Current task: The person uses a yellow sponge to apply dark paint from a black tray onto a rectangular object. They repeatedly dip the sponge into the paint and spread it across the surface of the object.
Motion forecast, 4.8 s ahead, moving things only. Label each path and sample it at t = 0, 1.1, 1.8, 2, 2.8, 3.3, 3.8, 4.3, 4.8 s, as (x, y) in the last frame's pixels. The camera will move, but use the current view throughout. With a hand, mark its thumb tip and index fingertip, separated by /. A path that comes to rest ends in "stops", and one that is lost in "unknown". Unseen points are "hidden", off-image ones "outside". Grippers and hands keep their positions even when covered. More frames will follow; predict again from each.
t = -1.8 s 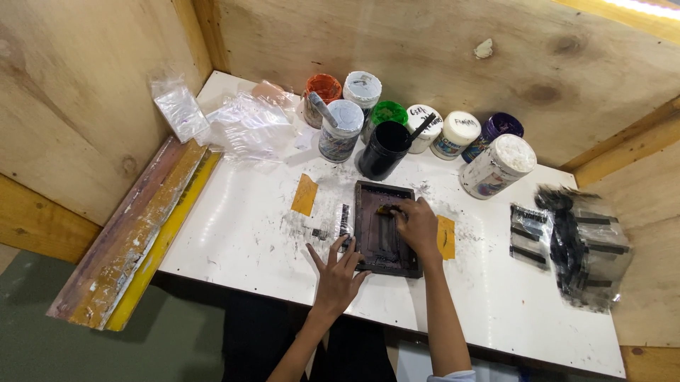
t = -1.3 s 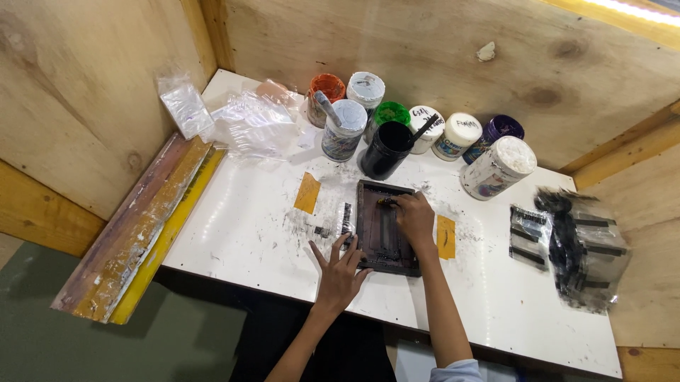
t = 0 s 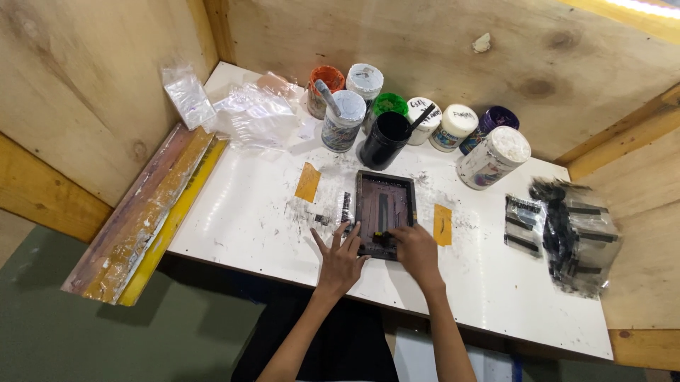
black screen-printing frame: (385, 215) (387, 213) (387, 213) (387, 213) (387, 215) (387, 215) (392, 217) (355, 208) (223, 205)
small yellow squeegee: (382, 236) (377, 225) (378, 214) (380, 196) (375, 221) (376, 240) (459, 190) (456, 193) (418, 202)
clear plastic bag with black printed stripes: (346, 207) (346, 207) (346, 207) (346, 207) (346, 207) (346, 207) (346, 207) (358, 212) (369, 217)
left hand: (369, 254)/(362, 242) (369, 257)/(362, 241) (371, 255)/(361, 240) (372, 255)/(362, 242) (371, 257)/(362, 244) (369, 258)/(365, 243) (370, 258)/(368, 245) (326, 258)/(320, 244) (212, 264)/(194, 249)
right hand: (398, 240)/(390, 234) (391, 236)/(381, 223) (394, 221)/(386, 210) (393, 202)/(385, 191) (386, 233)/(379, 219) (386, 245)/(379, 238) (460, 197)/(460, 191) (458, 201)/(455, 192) (422, 206)/(421, 210)

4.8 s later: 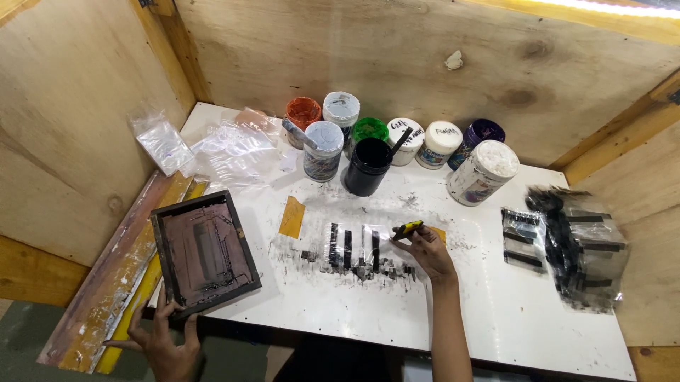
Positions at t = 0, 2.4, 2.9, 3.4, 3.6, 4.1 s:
black screen-printing frame: (205, 253) hidden hidden (173, 251) (176, 246) (170, 253)
small yellow squeegee: (408, 228) (632, 182) (580, 253) (553, 253) (553, 249) (423, 218)
clear plastic bag with black printed stripes: (359, 248) (587, 217) (531, 232) (527, 236) stops
right hand: (413, 233)/(412, 237) (629, 192)/(635, 190) (576, 257)/(576, 262) (551, 259)/(545, 264) (552, 257)/(552, 259) (429, 221)/(443, 219)

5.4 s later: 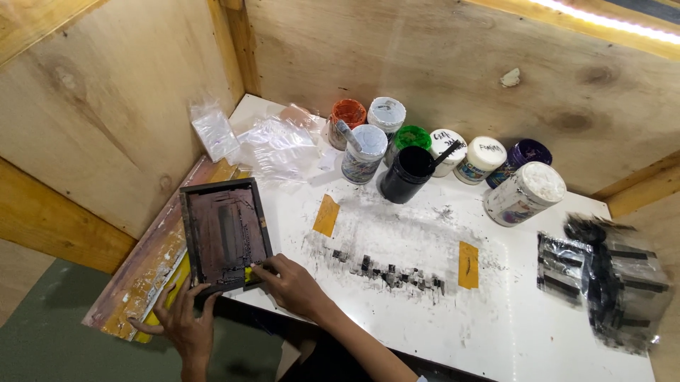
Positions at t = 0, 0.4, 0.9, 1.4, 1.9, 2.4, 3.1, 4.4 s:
black screen-printing frame: (226, 236) (243, 239) (250, 243) stops
blank clear plastic bag: hidden hidden hidden hidden hidden hidden (275, 150) (386, 237)
left hand: (218, 295)/(206, 288) (221, 297)/(210, 283) (222, 299)/(213, 285) (218, 297)/(181, 290) (321, 215)/(330, 208) (269, 176)/(274, 155) (278, 165)/(274, 156) (372, 234)/(371, 224)
right hand: (262, 282)/(253, 267) (329, 238)/(329, 220) (397, 184)/(452, 166) (394, 194)/(443, 174) (408, 210)/(456, 195) (445, 209)/(486, 203) (444, 210)/(468, 202) (407, 228)/(409, 208)

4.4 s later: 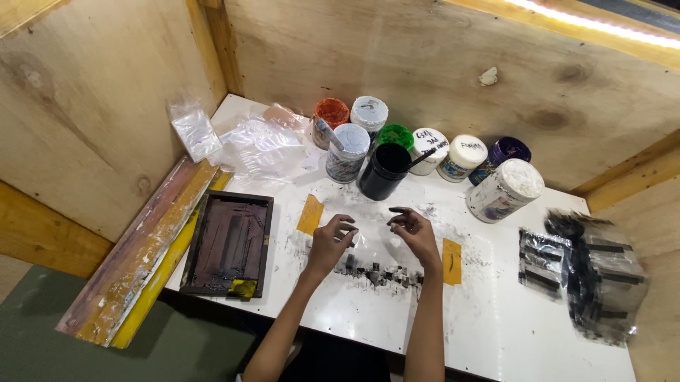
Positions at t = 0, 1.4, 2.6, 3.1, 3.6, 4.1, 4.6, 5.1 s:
black screen-printing frame: (228, 245) (228, 245) (262, 253) (309, 254) (333, 251) (346, 253) (352, 253) (352, 250)
blank clear plastic bag: (370, 236) (362, 233) (357, 230) (361, 234) hidden hidden hidden hidden
left hand: (355, 233)/(354, 223) (261, 311)/(223, 308) (270, 305)/(229, 292) (317, 312)/(277, 291) (352, 302)/(311, 283) (334, 306)/(306, 286) (339, 301)/(309, 283) (342, 296)/(311, 279)
right hand: (390, 226)/(392, 207) (394, 223)/(394, 211) (388, 223)/(384, 205) (378, 215)/(383, 203) (361, 223)/(375, 197) (374, 221)/(385, 199) stops

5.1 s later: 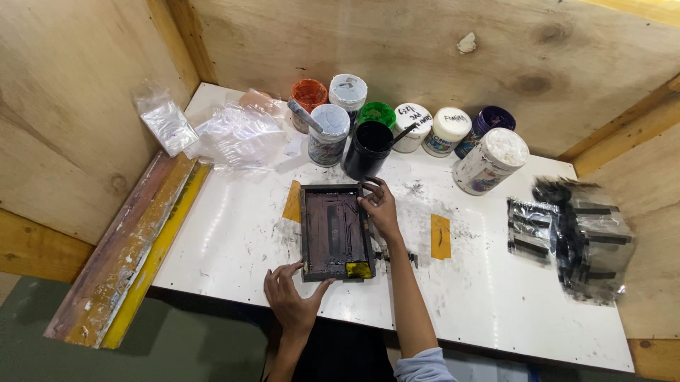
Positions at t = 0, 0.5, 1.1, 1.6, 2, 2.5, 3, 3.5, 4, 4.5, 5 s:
black screen-printing frame: (337, 232) (336, 233) (336, 231) (361, 220) (383, 214) (350, 220) (400, 212) (400, 224) (387, 227) (357, 224) (334, 224)
left hand: (332, 279)/(299, 265) (332, 279)/(299, 265) (331, 280)/(300, 267) (317, 254)/(310, 241) (329, 239)/(322, 219) (296, 209)/(299, 194) (327, 234)/(337, 217) (321, 236)/(337, 218) (326, 234)/(338, 217) (312, 221)/(312, 203) (308, 217)/(304, 201)
right hand: (359, 197)/(367, 178) (358, 198)/(366, 181) (357, 197)/(362, 178) (378, 199)/(388, 176) (406, 201)/(421, 179) (374, 202)/(386, 179) (427, 198)/(445, 182) (420, 207)/(434, 188) (410, 208)/(419, 186) (380, 207)/(387, 188) (366, 204)/(367, 188)

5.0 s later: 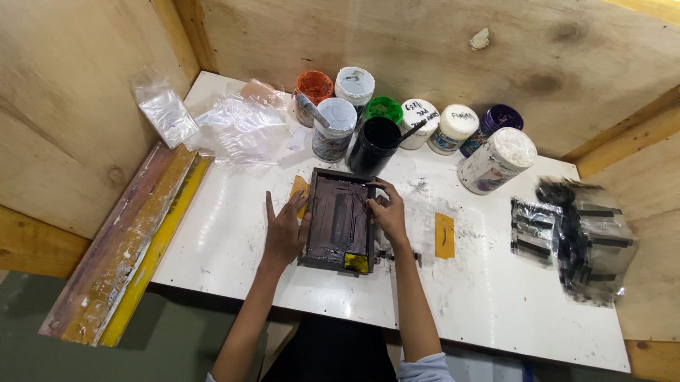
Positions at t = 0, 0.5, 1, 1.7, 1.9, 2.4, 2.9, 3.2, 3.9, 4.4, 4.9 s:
black ink stirring stick: (412, 131) (412, 131) (412, 131) (412, 131) (412, 131) (412, 131) (413, 135) (426, 140) (442, 142) (446, 142) (457, 145)
right hand: (369, 201)/(371, 184) (367, 201)/(366, 186) (365, 203)/(364, 188) (364, 203)/(365, 184) (365, 205)/(372, 186) (411, 142)/(432, 126) (421, 133)/(426, 124) (453, 138)/(461, 131) (482, 146)/(490, 138) (490, 147)/(501, 139) (505, 154)/(515, 147)

